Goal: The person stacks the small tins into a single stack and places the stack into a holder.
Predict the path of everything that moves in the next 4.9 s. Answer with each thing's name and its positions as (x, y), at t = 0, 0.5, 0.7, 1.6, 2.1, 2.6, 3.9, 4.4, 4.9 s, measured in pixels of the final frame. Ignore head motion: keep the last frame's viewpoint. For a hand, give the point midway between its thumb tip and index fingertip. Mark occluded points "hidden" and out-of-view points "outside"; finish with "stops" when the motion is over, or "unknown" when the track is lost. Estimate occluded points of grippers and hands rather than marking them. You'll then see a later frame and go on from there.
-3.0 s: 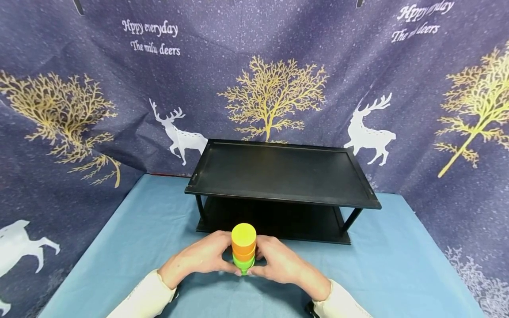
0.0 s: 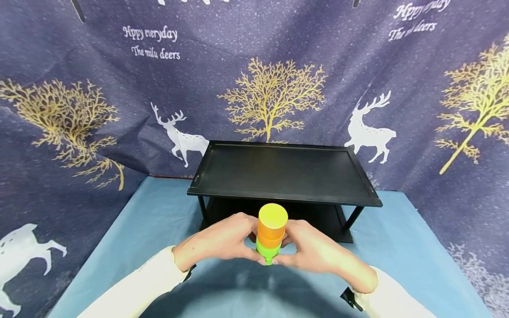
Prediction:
stack of orange and green tins with yellow top: (270, 233) (276, 221) (277, 214) (282, 186) (284, 173) (284, 161) (285, 158) (285, 157) hidden
left hand: (268, 255) (273, 244) (274, 237) (277, 211) (279, 197) (280, 184) (281, 178) (282, 178) unknown
right hand: (267, 253) (272, 241) (274, 234) (280, 207) (284, 193) (285, 182) (286, 176) (286, 176) unknown

